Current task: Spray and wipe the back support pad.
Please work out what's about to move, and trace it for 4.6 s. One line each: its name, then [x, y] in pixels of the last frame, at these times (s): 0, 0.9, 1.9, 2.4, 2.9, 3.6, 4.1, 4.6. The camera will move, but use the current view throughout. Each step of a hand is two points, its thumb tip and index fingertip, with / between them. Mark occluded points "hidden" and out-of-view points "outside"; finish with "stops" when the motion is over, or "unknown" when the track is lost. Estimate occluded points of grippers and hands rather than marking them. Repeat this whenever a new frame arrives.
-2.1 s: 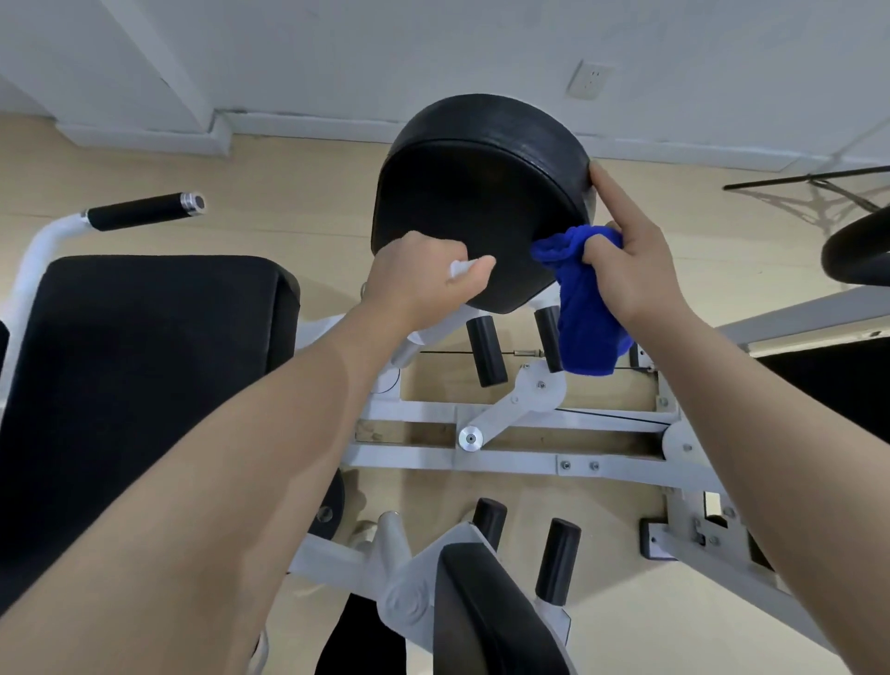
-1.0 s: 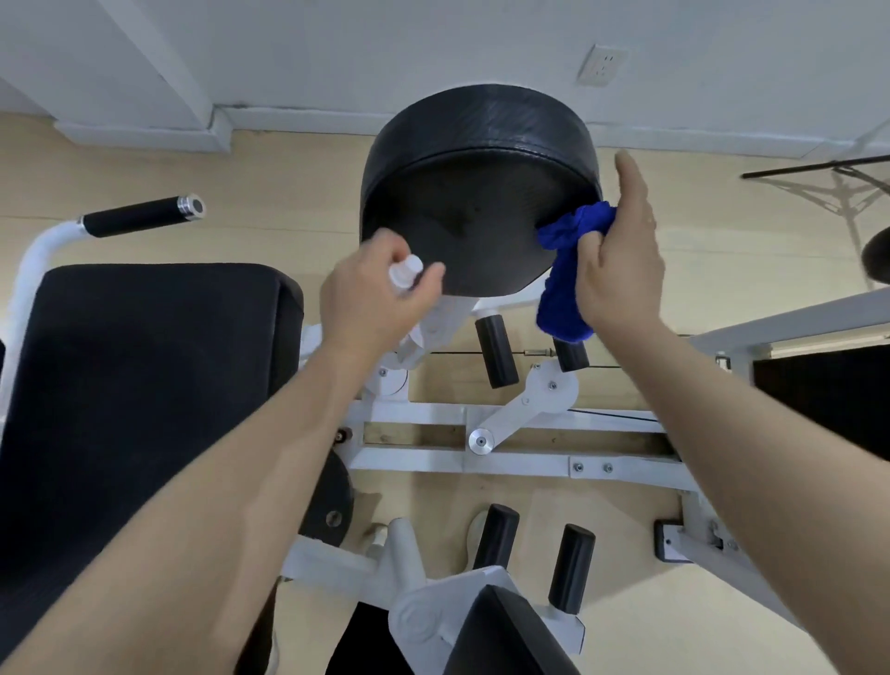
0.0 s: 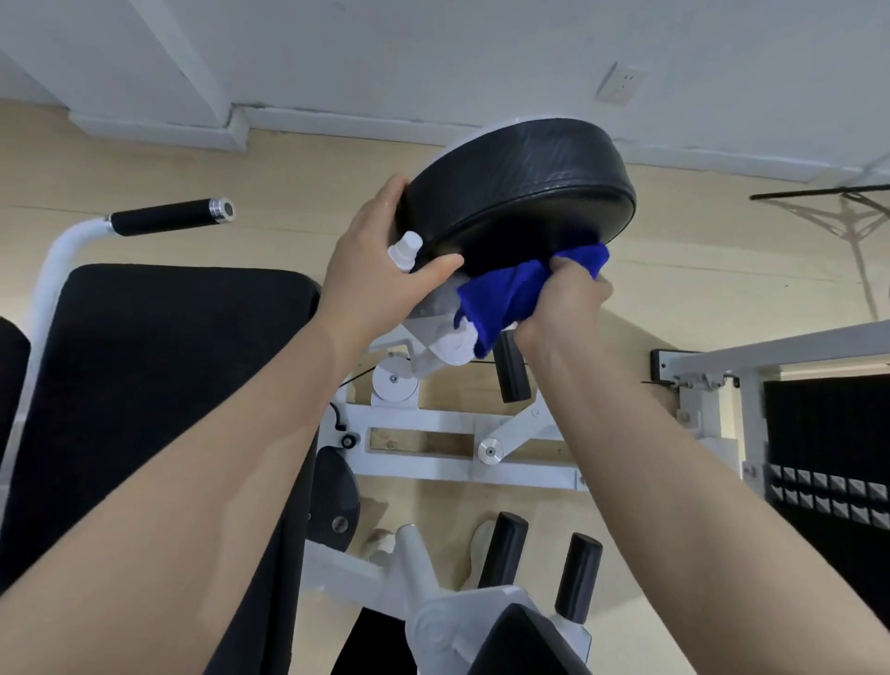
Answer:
blue cleaning cloth: [515, 292] [541, 260] [494, 307] [472, 323] [478, 319] [565, 227] [482, 264] [490, 264]
small clear spray bottle: [403, 253] [397, 254] [392, 255] [396, 230] [395, 241] [377, 295] [380, 308] [381, 264]
left hand: [458, 253]/[423, 190] [450, 256]/[416, 179] [451, 253]/[410, 172] [449, 237]/[443, 168] [453, 244]/[435, 182] [401, 226]/[395, 192] [397, 221]/[402, 201] [425, 215]/[419, 189]
right hand: [559, 263]/[568, 266] [601, 225]/[610, 215] [545, 290]/[531, 286] [501, 308]/[497, 299] [510, 302]/[517, 293] [572, 221]/[606, 189] [491, 261]/[499, 240] [498, 266]/[500, 237]

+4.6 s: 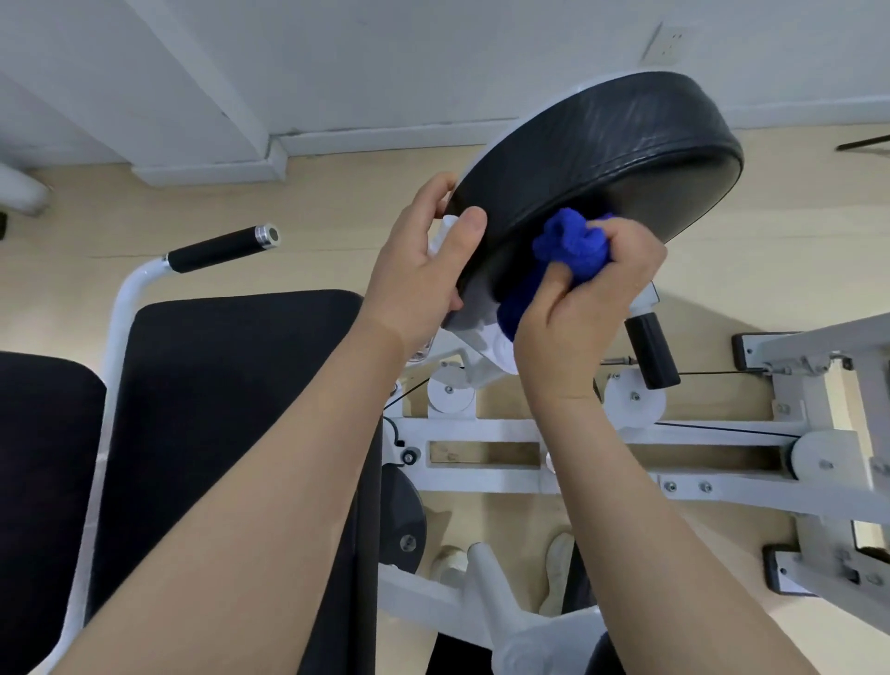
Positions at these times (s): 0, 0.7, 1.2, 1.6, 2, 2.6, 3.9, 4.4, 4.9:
blue cleaning cloth: [559, 257] [528, 320] [451, 351] [455, 363] [502, 338] [634, 270] [456, 290] [546, 307] [567, 204]
small clear spray bottle: [434, 271] [438, 238] [443, 249] [440, 255] [440, 249] [433, 258] [427, 291] [436, 288] [438, 254]
black oval support pad: [591, 181] [597, 185] [588, 194] [582, 193] [581, 189] [576, 190] [585, 186] [588, 187] [580, 180]
left hand: [480, 210]/[467, 184] [471, 183]/[480, 167] [502, 240]/[480, 188] [500, 246]/[462, 186] [501, 238]/[468, 190] [495, 241]/[458, 179] [426, 180]/[487, 178] [452, 172]/[490, 177] [483, 202]/[486, 169]
right hand: [568, 259]/[570, 225] [479, 330]/[460, 320] [490, 320]/[476, 303] [475, 336]/[478, 324] [540, 310]/[543, 297] [677, 227]/[679, 215] [458, 305]/[450, 267] [502, 325]/[478, 306] [614, 203]/[612, 188]

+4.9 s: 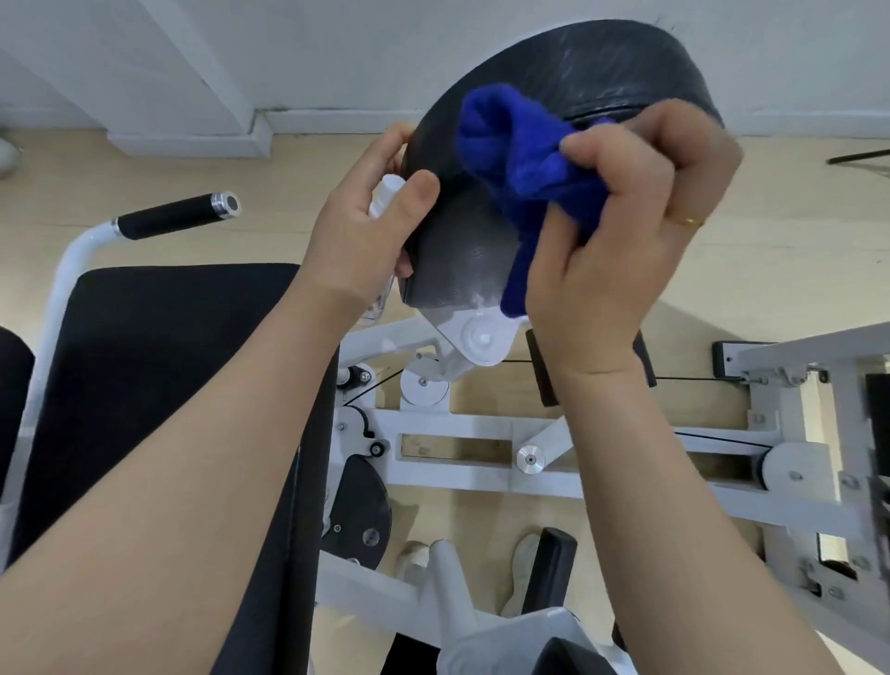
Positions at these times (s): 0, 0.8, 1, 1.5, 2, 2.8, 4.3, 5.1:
blue cleaning cloth: [528, 174] [563, 256] [556, 258] [544, 290] [428, 371] [711, 513] [806, 300] [775, 120]
small clear spray bottle: [384, 223] [383, 223] [381, 234] [380, 244] [385, 233] [545, 232] [686, 361] [601, 227]
black oval support pad: [542, 146] [550, 151] [544, 154] [539, 159] [546, 165] [625, 276] [700, 251] [703, 253]
left hand: [433, 165]/[440, 129] [443, 210]/[437, 155] [451, 231]/[426, 157] [454, 241]/[415, 164] [452, 234]/[410, 150] [598, 191]/[578, 240] [723, 334]/[661, 217] [737, 292]/[730, 60]
right hand: [580, 175]/[577, 157] [613, 236]/[636, 200] [604, 222]/[625, 202] [584, 261]/[590, 253] [415, 327]/[419, 336] [644, 437]/[636, 432] [812, 187]/[749, 108] [782, 197]/[751, 148]

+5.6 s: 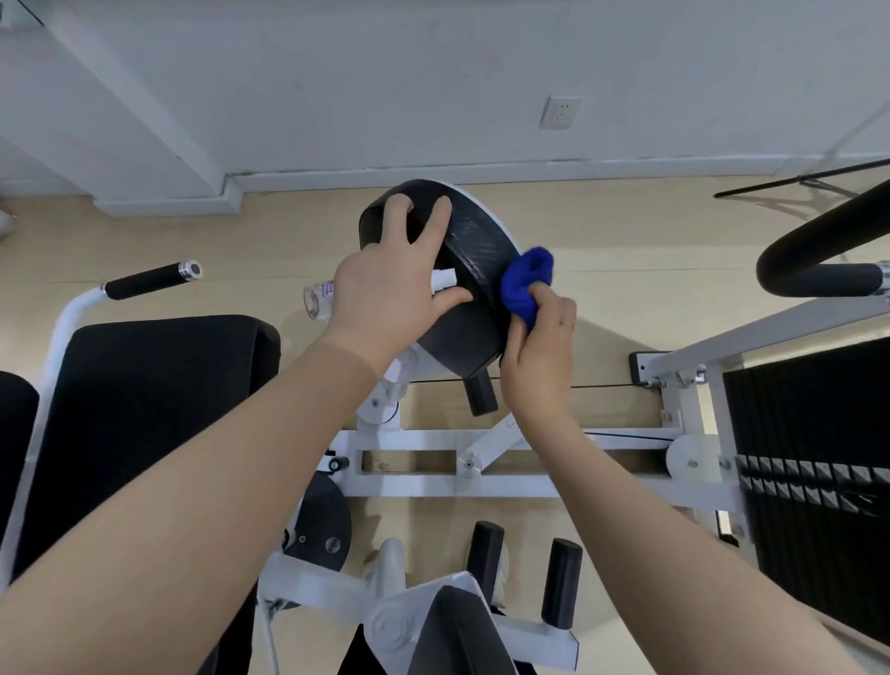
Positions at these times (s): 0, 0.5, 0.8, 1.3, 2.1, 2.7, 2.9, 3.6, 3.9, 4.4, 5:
blue cleaning cloth: [527, 280] [483, 390] [494, 384] [478, 409] [534, 335] [455, 260] [461, 200] [496, 239] [495, 237] [494, 234] [492, 229]
small clear spray bottle: [389, 290] [434, 360] [436, 373] [436, 377] [434, 319] [404, 307] [417, 297] [414, 280] [423, 274] [424, 272] [424, 265]
black oval support pad: [445, 271] [451, 275] [449, 268] [461, 279] [463, 293] [460, 300] [464, 306] [456, 333] [453, 329] [451, 325] [458, 336]
left hand: [469, 286]/[439, 198] [471, 317]/[406, 282] [489, 341]/[413, 279] [482, 357]/[415, 288] [486, 301]/[407, 250] [463, 297]/[412, 232] [474, 291]/[436, 231] [483, 260]/[479, 238] [472, 257]/[489, 243] [473, 264]/[493, 242] [478, 261]/[453, 241]
right hand: [520, 312]/[522, 289] [507, 372]/[514, 354] [510, 363]/[502, 352] [495, 391]/[490, 381] [540, 326]/[527, 310] [484, 257]/[459, 260] [489, 210]/[455, 188] [509, 260]/[496, 253] [480, 299]/[470, 302] [485, 293]/[469, 291] [506, 247]/[491, 232]

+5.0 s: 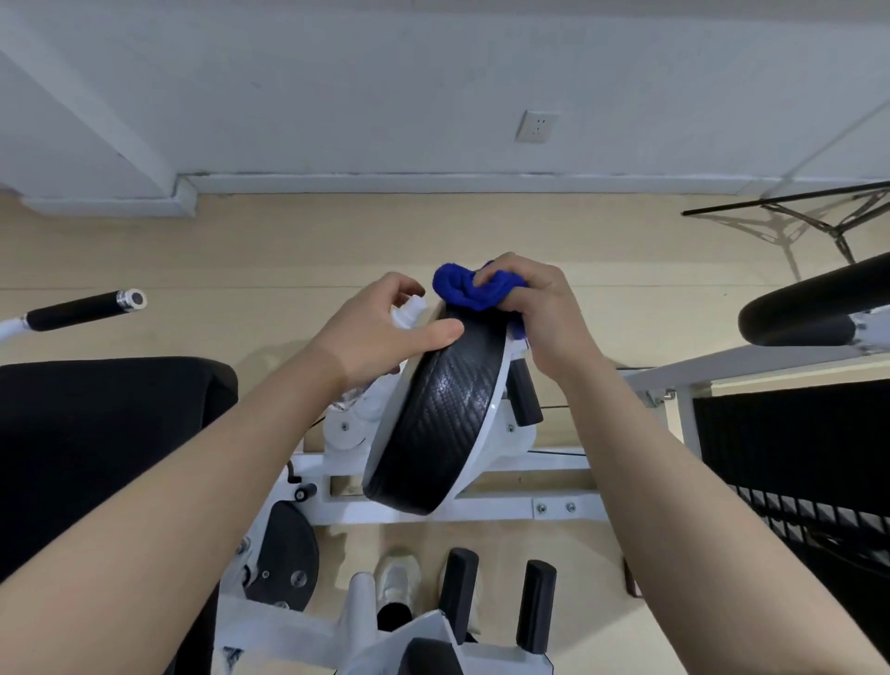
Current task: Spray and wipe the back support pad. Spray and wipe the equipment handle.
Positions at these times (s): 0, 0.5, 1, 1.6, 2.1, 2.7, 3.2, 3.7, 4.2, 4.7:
blue cleaning cloth: [476, 288] [448, 283] [471, 308] [502, 342] [440, 460] [509, 446] [624, 579] outside outside hidden
small clear spray bottle: [399, 323] [359, 367] [371, 339] [400, 337] [399, 339] [405, 334] [422, 540] outside hidden hidden
black oval support pad: [438, 404] [447, 363] [420, 321] [435, 339] [436, 328] [428, 331] [427, 367] stops
left hand: [461, 324]/[431, 293] [421, 384]/[398, 275] [398, 341]/[396, 253] [417, 345]/[430, 270] [442, 356]/[419, 266] [435, 341]/[414, 252] [471, 470]/[467, 481] outside unknown
right hand: [490, 306]/[475, 293] [492, 303]/[445, 285] [496, 345]/[471, 306] [521, 382]/[507, 334] [480, 433]/[484, 405] [525, 412]/[517, 388] [628, 505]/[649, 482] outside outside unknown

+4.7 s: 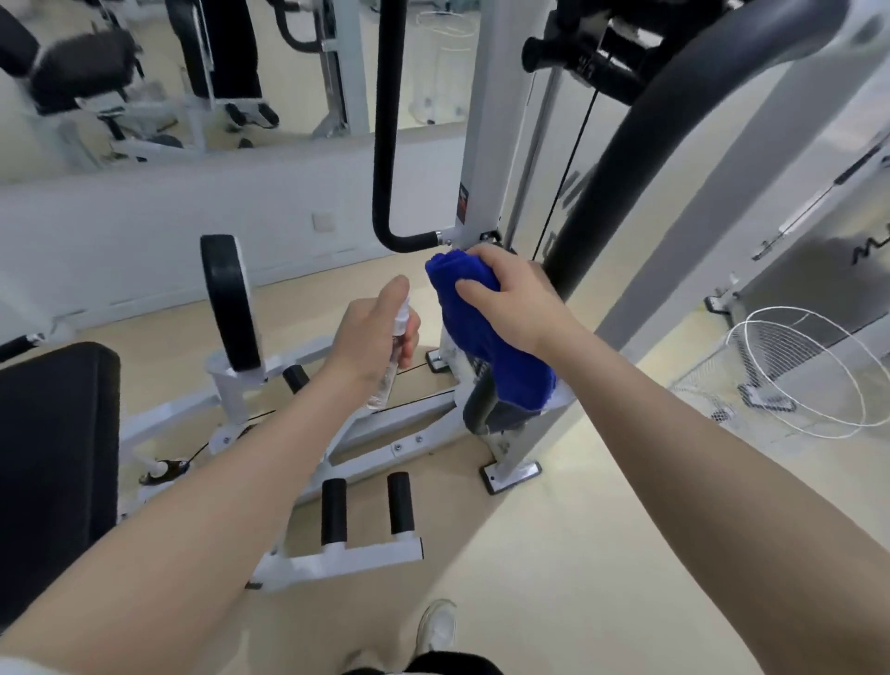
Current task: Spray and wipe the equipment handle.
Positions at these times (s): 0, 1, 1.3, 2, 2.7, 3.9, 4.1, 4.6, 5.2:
blue cleaning cloth: [487, 331] [711, 257] [686, 266] [568, 273] [610, 202] [629, 210] [676, 93] [617, 168] [675, 96]
small clear spray bottle: [391, 355] [580, 254] [553, 288] [507, 336] [515, 339] [516, 305] [532, 266] [532, 260] [537, 238]
left hand: [404, 278]/[410, 336] [613, 134]/[617, 213] [577, 194]/[582, 261] [554, 343]/[527, 268] [556, 345]/[547, 287] [562, 283]/[559, 281] [581, 243]/[598, 194] [583, 235]/[591, 204] [592, 212]/[617, 166]
right hand: [459, 279]/[449, 268] [714, 218]/[712, 225] [684, 226]/[680, 235] [579, 299]/[570, 269] [629, 191]/[631, 176] [612, 222]/[587, 239] [686, 110]/[654, 128] [649, 188]/[607, 200] [692, 108]/[665, 118]

